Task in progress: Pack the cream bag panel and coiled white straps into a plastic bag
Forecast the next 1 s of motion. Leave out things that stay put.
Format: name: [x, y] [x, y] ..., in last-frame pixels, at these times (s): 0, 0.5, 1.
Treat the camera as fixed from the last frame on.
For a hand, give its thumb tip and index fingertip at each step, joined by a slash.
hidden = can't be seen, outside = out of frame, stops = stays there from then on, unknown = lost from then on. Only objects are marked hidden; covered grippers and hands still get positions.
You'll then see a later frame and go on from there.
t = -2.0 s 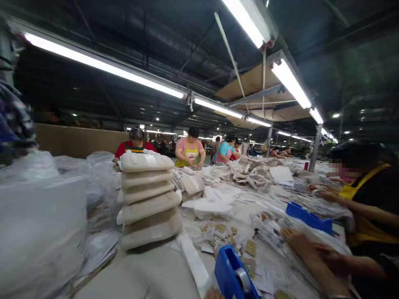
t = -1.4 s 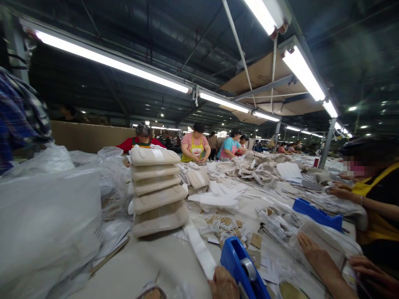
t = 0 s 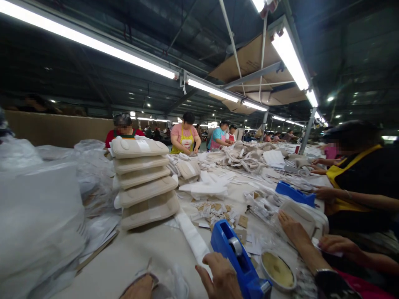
right hand: [211, 266]/[211, 267] [284, 280]/[268, 267] [210, 262]/[214, 272]

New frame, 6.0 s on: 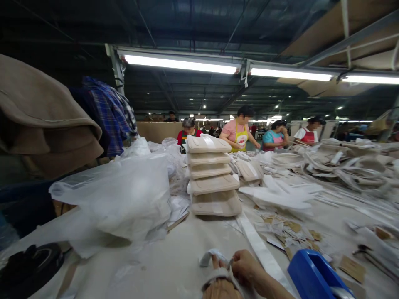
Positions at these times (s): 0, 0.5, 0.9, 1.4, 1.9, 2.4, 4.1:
small white wrapping paper: [213, 256] [213, 256] [213, 256] [229, 277] [228, 280] [216, 262] [208, 272]
right hand: [230, 269]/[232, 267] [232, 283]/[235, 289] [243, 298]/[230, 285] outside/[227, 286] [225, 291]/[219, 288] [226, 260]/[222, 245] unknown

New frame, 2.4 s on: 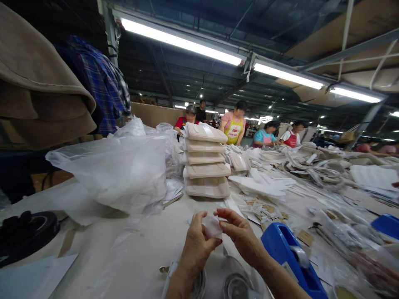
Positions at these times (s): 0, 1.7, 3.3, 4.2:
small white wrapping paper: [212, 226] [205, 233] [207, 250] [207, 250]
left hand: [216, 240]/[208, 215] [214, 252]/[218, 257] outside outside

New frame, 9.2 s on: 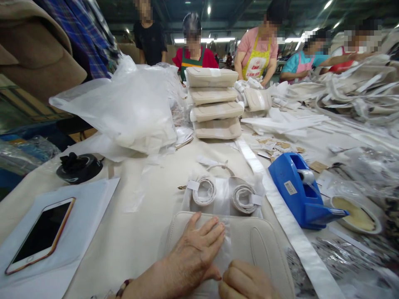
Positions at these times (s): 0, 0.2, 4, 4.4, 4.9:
cream bag panel with coiled straps: [228, 257] [226, 251] [219, 248] [216, 246] [219, 252]
left hand: [219, 268]/[227, 237] [215, 262]/[225, 236] [218, 269]/[222, 259] [218, 269]/[221, 257] [217, 270]/[222, 262]

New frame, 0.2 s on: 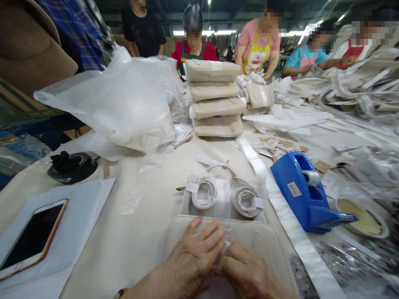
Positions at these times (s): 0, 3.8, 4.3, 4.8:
cream bag panel with coiled straps: [228, 259] [220, 254] [217, 253] [220, 258]
left hand: [216, 269]/[227, 241] [219, 277]/[223, 265] [219, 277]/[222, 263] [217, 278]/[223, 268]

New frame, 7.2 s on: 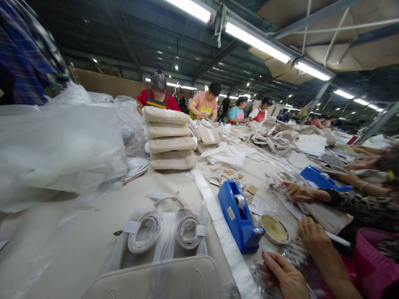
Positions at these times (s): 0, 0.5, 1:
cream bag panel with coiled straps: [156, 284] outside outside
right hand: [263, 253]/[261, 259] [273, 275]/[270, 270] outside

